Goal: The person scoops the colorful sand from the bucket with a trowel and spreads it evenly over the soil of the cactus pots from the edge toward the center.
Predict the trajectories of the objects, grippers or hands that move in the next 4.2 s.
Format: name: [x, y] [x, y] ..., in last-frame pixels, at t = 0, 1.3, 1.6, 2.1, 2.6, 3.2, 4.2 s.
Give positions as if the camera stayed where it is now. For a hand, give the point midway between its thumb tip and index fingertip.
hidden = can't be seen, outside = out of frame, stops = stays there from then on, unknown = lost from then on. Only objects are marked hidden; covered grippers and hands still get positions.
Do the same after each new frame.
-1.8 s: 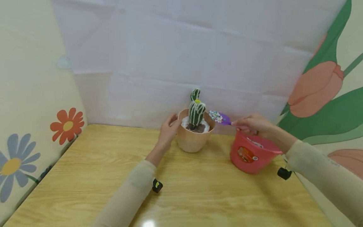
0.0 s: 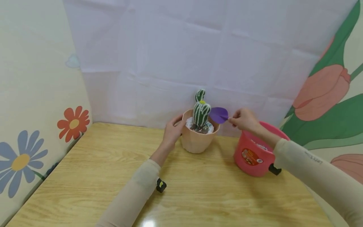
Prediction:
purple trowel with pink handle: [223, 117] [253, 124] [263, 125] [272, 132] [270, 138] [264, 142] [262, 144]
left hand: [174, 116] [175, 112] [188, 118] [229, 133] [236, 135] stops
right hand: [218, 121] [249, 130] [259, 131] [269, 135] [267, 138] [258, 141] [256, 144]

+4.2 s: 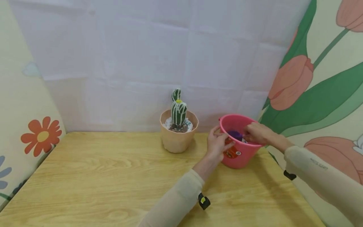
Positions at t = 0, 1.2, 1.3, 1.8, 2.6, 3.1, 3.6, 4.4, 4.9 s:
purple trowel with pink handle: [238, 136] [246, 140] [246, 140] [245, 137] [250, 131] [250, 131] [247, 130] [232, 124] [221, 125]
left hand: [213, 129] [212, 129] [212, 129] [211, 129] [212, 129] [202, 128] [176, 122] [147, 115] [148, 116]
right hand: [233, 137] [244, 140] [245, 140] [245, 138] [246, 134] [246, 135] [243, 135] [229, 130] [218, 129]

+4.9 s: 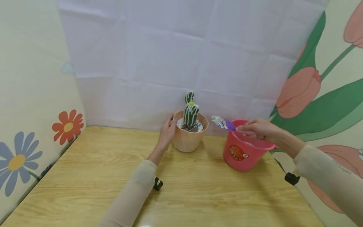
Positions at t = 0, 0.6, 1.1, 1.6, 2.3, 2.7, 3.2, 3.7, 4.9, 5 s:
purple trowel with pink handle: [231, 127] [216, 128] [205, 128] [196, 128] [190, 127] [188, 125] [188, 125] [188, 126] [202, 127] [204, 126]
right hand: [227, 131] [214, 132] [203, 133] [193, 133] [186, 131] [184, 131] [182, 129] [181, 128] [198, 133] [202, 133]

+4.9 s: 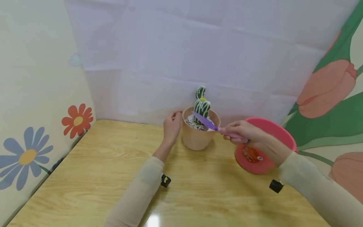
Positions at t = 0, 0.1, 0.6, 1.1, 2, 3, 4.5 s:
purple trowel with pink handle: [213, 127] [215, 126] [233, 126] [258, 124] [271, 130] [272, 136] [265, 142]
left hand: [169, 112] [169, 111] [173, 107] [202, 115] [233, 134] [238, 134] [241, 136]
right hand: [209, 133] [213, 133] [233, 135] [255, 133] [269, 134] [267, 131] [261, 143]

